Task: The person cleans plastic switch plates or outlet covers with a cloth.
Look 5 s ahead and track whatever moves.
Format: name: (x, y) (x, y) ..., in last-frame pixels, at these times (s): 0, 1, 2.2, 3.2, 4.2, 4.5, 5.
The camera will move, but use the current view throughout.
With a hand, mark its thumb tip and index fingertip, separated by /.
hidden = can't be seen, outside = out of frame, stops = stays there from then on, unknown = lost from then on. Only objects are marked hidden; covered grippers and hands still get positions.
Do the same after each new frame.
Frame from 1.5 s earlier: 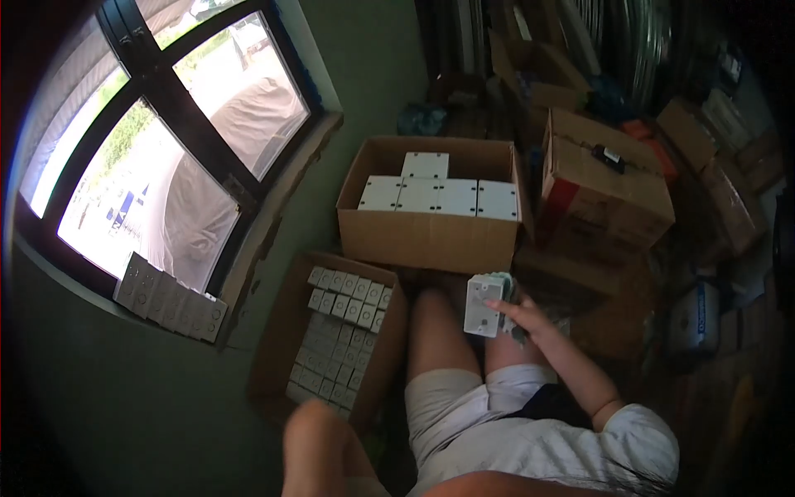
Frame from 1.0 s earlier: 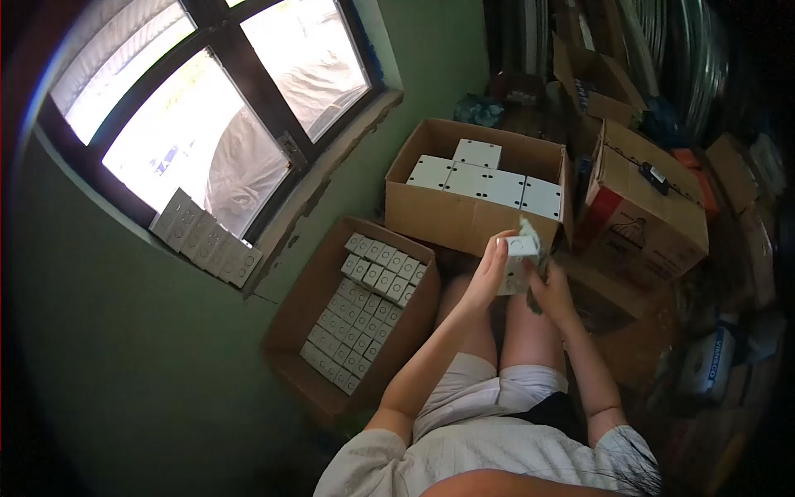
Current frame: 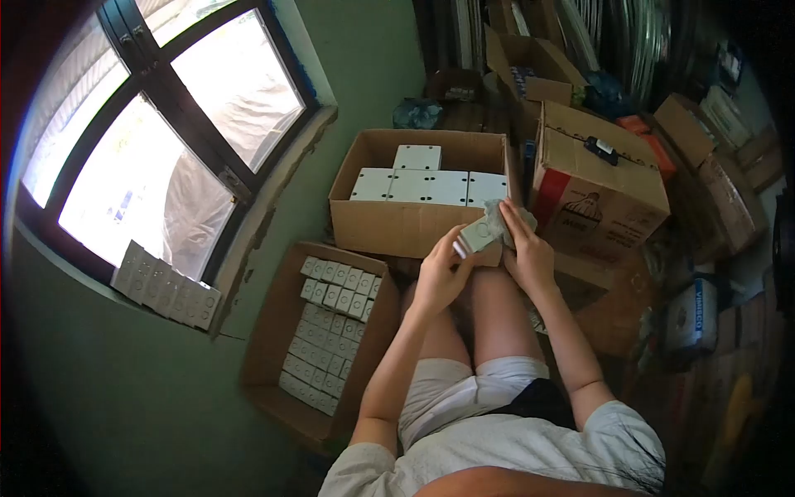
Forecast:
gray-green cleaning cloth: (511, 220) (528, 221) (508, 261) (462, 254) stops
white plastic electrical box: (479, 234) (504, 243) (479, 246) (458, 275) (465, 278) (456, 272) (456, 270)
left hand: (471, 255)/(461, 224) (499, 278)/(481, 245) (468, 251)/(466, 232) (461, 271)/(460, 255) (449, 257)/(446, 237) (439, 253)/(438, 234) (442, 249)/(443, 239)
right hand: (509, 246)/(502, 204) (526, 238)/(525, 206) (492, 253)/(490, 256) (470, 267)/(469, 264) (481, 256)/(475, 244) (465, 261)/(462, 239) (461, 269)/(464, 264)

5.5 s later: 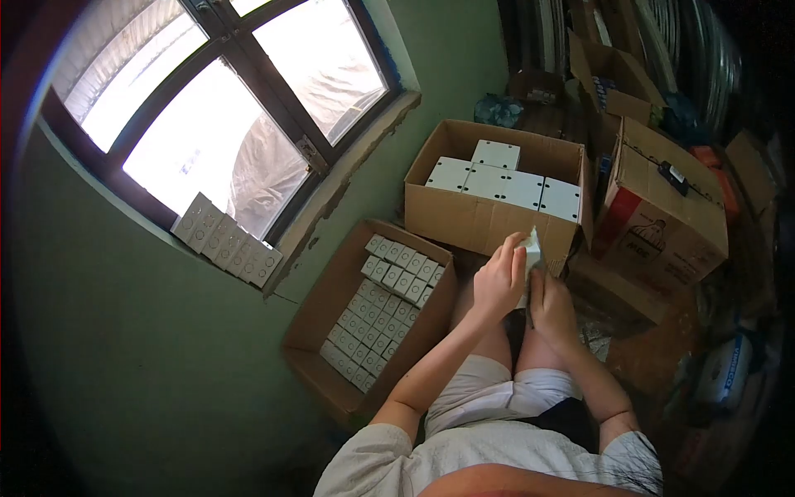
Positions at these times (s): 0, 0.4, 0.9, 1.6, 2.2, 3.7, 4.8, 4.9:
gray-green cleaning cloth: (534, 252) (533, 252) (531, 256) (527, 262) (528, 261) (462, 279) (542, 303) (542, 304)
white plastic electrical box: (525, 271) (526, 279) (522, 282) (519, 284) (520, 278) (453, 305) (172, 216) (180, 202)
left hand: (519, 248)/(518, 236) (519, 257)/(519, 245) (516, 257)/(516, 244) (510, 259)/(513, 252) (512, 256)/(512, 250) (456, 331)/(444, 298) (171, 214)/(162, 204) (185, 211)/(172, 196)
right hand: (532, 276)/(533, 274) (530, 267)/(535, 268) (530, 268)/(529, 267) (523, 273)/(523, 264) (524, 279)/(530, 264) (464, 287)/(466, 279) (553, 279)/(533, 289) (553, 281)/(535, 290)

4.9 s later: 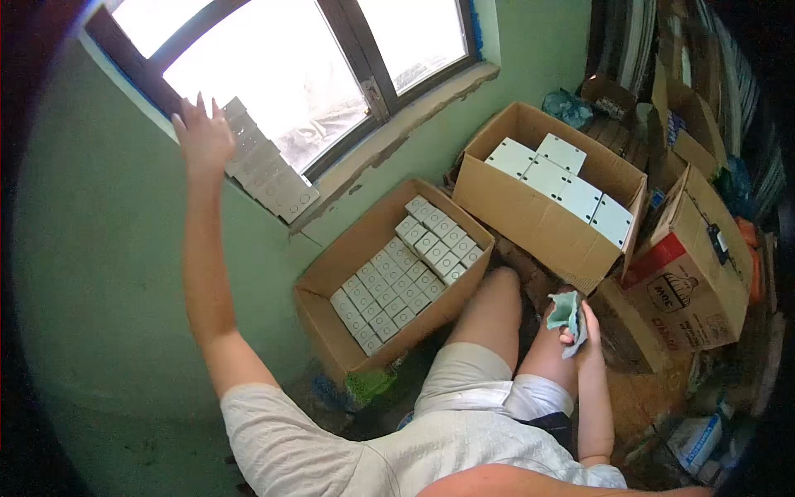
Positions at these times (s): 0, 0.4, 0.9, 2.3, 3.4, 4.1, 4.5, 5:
gray-green cleaning cloth: (568, 319) (559, 319) (548, 322) (540, 325) (530, 333) (548, 236) (577, 249) (551, 266)
white plastic electrical box: (446, 263) (446, 263) (446, 263) (446, 263) (438, 278) (526, 246) (553, 258) (567, 254)
left hand: (225, 129)/(214, 111) (402, 316)/(396, 302) (405, 330)/(404, 323) (448, 256)/(443, 264) (449, 285)/(430, 274) (509, 269)/(502, 231) (535, 282)/(539, 243) (541, 284)/(543, 242)
right hand: (584, 300)/(565, 303) (577, 305)/(566, 308) (568, 307)/(552, 312) (557, 307)/(542, 315) (541, 320)/(529, 324) (554, 270)/(560, 244) (560, 290)/(567, 249) (555, 300)/(551, 263)

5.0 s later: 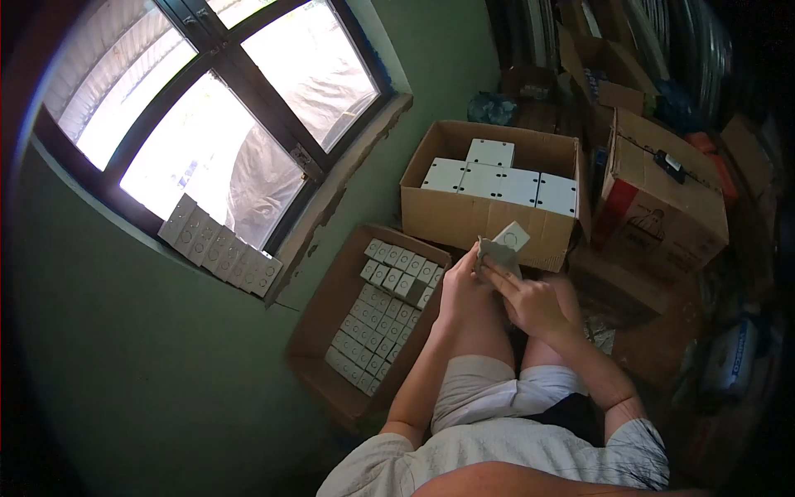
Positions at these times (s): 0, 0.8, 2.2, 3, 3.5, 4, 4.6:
gray-green cleaning cloth: (498, 258) (524, 241) (523, 236) (510, 243) (496, 248) (538, 250) (525, 234)
white plastic electrical box: (507, 241) (497, 259) (511, 265) (498, 265) (489, 262) (517, 235) (510, 246)
left hand: (497, 278)/(484, 239) (490, 286)/(483, 250) (510, 292)/(498, 255) (501, 280)/(485, 255) (499, 268)/(482, 248) (523, 256)/(497, 226) (519, 259)/(508, 233)
right hand: (515, 288)/(495, 256) (517, 281)/(510, 242) (536, 259)/(535, 231) (523, 282)/(512, 245) (506, 282)/(495, 241) (525, 253)/(527, 226) (541, 257)/(522, 227)

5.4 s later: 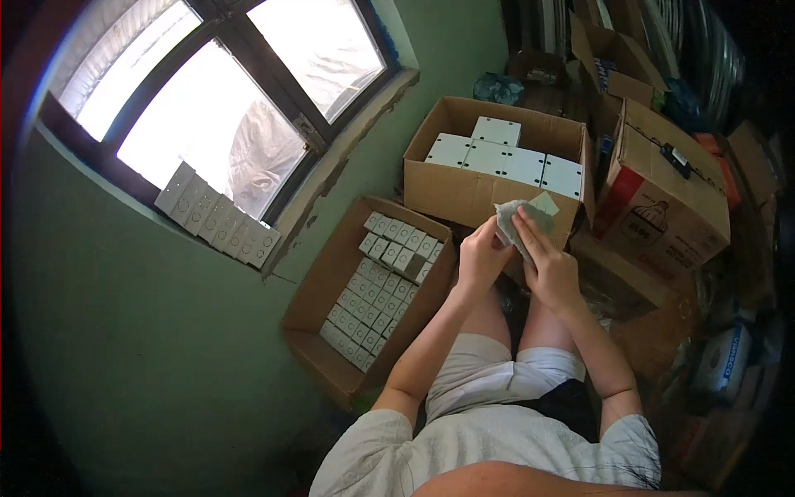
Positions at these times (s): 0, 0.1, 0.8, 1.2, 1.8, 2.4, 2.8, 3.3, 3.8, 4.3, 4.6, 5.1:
gray-green cleaning cloth: (522, 224) (545, 207) (558, 207) (556, 206) (530, 223) (533, 233) (566, 228) (531, 240) (523, 240) (544, 226) (539, 239) (528, 237)
white plastic electrical box: (534, 214) (517, 223) (521, 209) (530, 225) (512, 234) (516, 241) (546, 231) (537, 212) (542, 224) (522, 252) (516, 238) (534, 225)
left hand: (518, 244)/(505, 216) (516, 245)/(504, 212) (515, 237)/(497, 205) (532, 256)/(516, 220) (517, 247)/(512, 214) (523, 254)/(523, 223) (540, 242)/(531, 202) (514, 218)/(518, 208) (507, 222)/(520, 217) (504, 228)/(514, 222) (497, 225)/(508, 220) (499, 220)/(514, 215)
right hand: (537, 255)/(524, 210) (550, 242)/(538, 198) (548, 217)/(550, 194) (554, 223)/(554, 193) (539, 253)/(531, 207) (544, 263)/(538, 222) (556, 249)/(570, 219) (528, 265)/(536, 229) (525, 270)/(527, 239) (539, 261)/(534, 224) (541, 270)/(523, 233) (540, 266)/(522, 228)

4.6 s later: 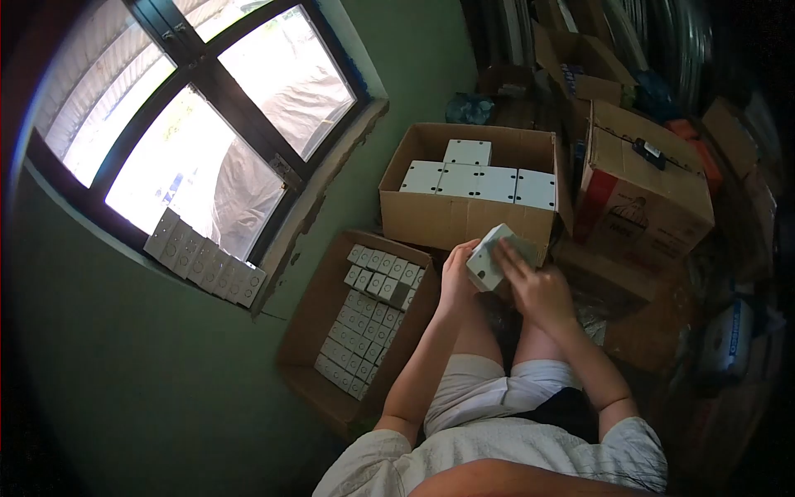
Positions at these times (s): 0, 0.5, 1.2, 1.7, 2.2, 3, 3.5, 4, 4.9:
gray-green cleaning cloth: (512, 256) (500, 256) (512, 247) (481, 283) (527, 257) (502, 248) (490, 261) (503, 240) (503, 283)
white plastic electrical box: (491, 257) (507, 242) (499, 260) (478, 253) (500, 261) (484, 267) (484, 253) (486, 265) (482, 255)
left hand: (470, 247)/(481, 240) (471, 242)/(487, 235) (471, 249)/(484, 241) (446, 247)/(456, 236) (479, 252)/(487, 239) (470, 254)/(479, 236) (466, 252)/(473, 233) (472, 259)/(482, 243) (482, 267)/(489, 244)
right hand: (518, 285)/(495, 252) (516, 282)/(492, 248) (520, 280)/(500, 247) (501, 305)/(475, 272) (521, 289)/(515, 244) (506, 282)/(495, 238) (499, 294)/(489, 250) (511, 270)/(506, 222) (521, 305)/(507, 255)

